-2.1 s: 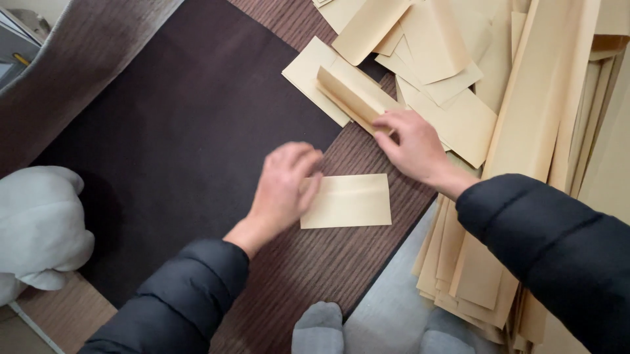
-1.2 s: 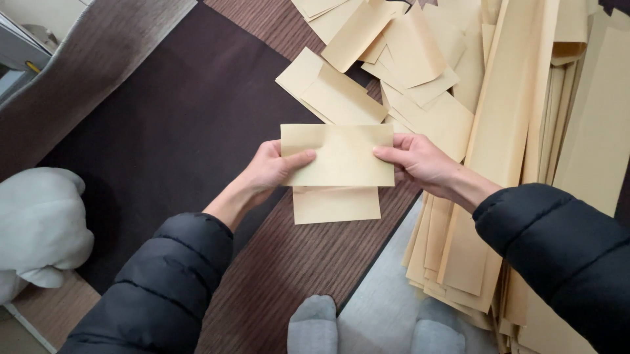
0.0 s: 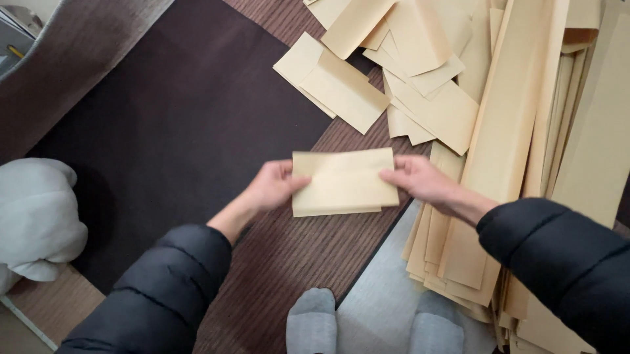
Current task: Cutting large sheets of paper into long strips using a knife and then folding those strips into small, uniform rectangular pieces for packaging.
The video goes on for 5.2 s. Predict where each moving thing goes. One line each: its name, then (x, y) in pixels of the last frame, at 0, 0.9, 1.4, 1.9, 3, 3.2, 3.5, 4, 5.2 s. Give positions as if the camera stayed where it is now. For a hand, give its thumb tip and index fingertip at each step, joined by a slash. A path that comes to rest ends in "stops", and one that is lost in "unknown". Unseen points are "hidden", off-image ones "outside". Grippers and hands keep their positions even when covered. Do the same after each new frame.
creased tan paper piece: (345, 180) (340, 190) (342, 187) (345, 185) (357, 192) stops
creased tan paper piece: (344, 90) (344, 90) (344, 90) (344, 90) (312, 98) (348, 123) (351, 142) (355, 160) (350, 205)
left hand: (309, 179)/(307, 174) (309, 198)/(296, 206) (313, 198)/(302, 185) (350, 222)/(353, 200) (349, 148)/(332, 109) (320, 137)/(330, 123) (309, 132)/(310, 133) (310, 151)/(323, 145) (312, 203)/(303, 213)
right hand: (383, 174)/(380, 172) (378, 191)/(388, 203) (373, 188)/(392, 184) (379, 188)/(390, 183) (351, 143)/(339, 140) (358, 145)/(356, 118) (392, 134)/(390, 131) (391, 147)/(381, 144) (388, 199)/(390, 203)

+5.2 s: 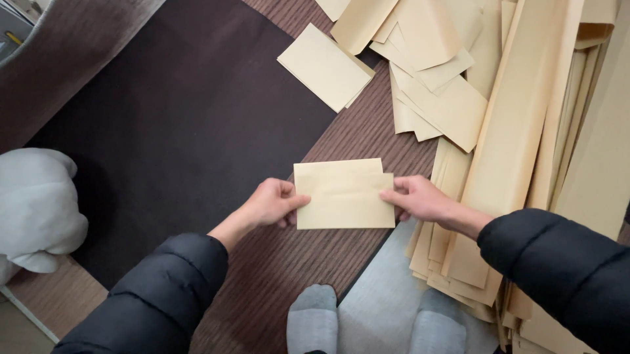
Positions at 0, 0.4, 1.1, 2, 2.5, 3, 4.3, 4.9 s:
creased tan paper piece: (345, 201) (341, 189) (340, 188) (341, 204) stops
tan paper piece with narrow fold: (324, 67) (324, 67) (324, 67) (324, 67) (341, 45) (330, 47) (359, 192) (372, 179)
left hand: (306, 199)/(296, 209) (304, 191)/(294, 200) (306, 188)/(291, 196) (342, 189)/(337, 183) (363, 92)/(364, 82) (361, 97)/(355, 90) (327, 168)/(335, 163) (318, 164)/(325, 151)
right hand: (383, 195)/(385, 199) (379, 186)/(389, 192) (376, 177)/(391, 187) (390, 158)/(399, 177) (390, 146)/(392, 163) (394, 143)/(396, 160) (379, 165)/(364, 151) (397, 159)/(384, 126)

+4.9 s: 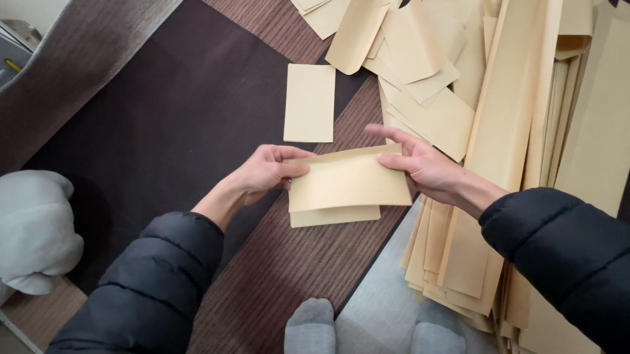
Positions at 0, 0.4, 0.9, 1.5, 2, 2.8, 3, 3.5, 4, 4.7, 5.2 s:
tan paper piece with narrow fold: (348, 179) (344, 179) (349, 170) (345, 180) (342, 178) (338, 201) (337, 199) (338, 194) (338, 191) (341, 200) (341, 200)
left hand: (305, 168)/(313, 155) (300, 161)/(310, 158) (305, 159)/(296, 130) (303, 159)/(314, 149) (297, 163)/(301, 139) (301, 196)/(291, 202) (300, 193)/(290, 199) (304, 191)/(291, 198) (328, 213)/(331, 205) (336, 207)/(332, 203) (324, 171)/(323, 171)
right hand: (382, 162)/(370, 130) (384, 160)/(372, 157) (388, 158)/(381, 130) (386, 159)/(370, 148) (385, 160)/(371, 151) (374, 186)/(385, 200) (374, 183)/(383, 197) (373, 183)/(384, 196) (370, 181)/(390, 193) (381, 176)/(387, 188) (425, 96)/(427, 77)

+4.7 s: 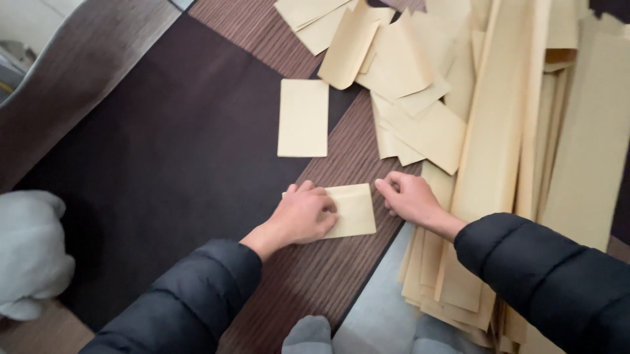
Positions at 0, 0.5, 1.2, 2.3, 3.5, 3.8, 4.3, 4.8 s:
curled tan paper piece: (403, 56) (403, 56) (416, 34) (342, 170) (345, 189) (343, 210) (337, 210) (336, 208)
left hand: (333, 219)/(329, 214) (320, 183)/(320, 183) (328, 151)/(324, 118) (308, 167)/(306, 166) (300, 182)/(312, 176) (310, 210)/(305, 205) (302, 215)/(290, 225) (303, 213)/(290, 222)
right hand: (377, 187)/(383, 199) (418, 106)/(420, 88) (410, 80)/(412, 62) (381, 159)/(375, 154) (387, 177)/(386, 178) (383, 203)/(376, 197) (372, 201)/(381, 213) (374, 201)/(382, 212)

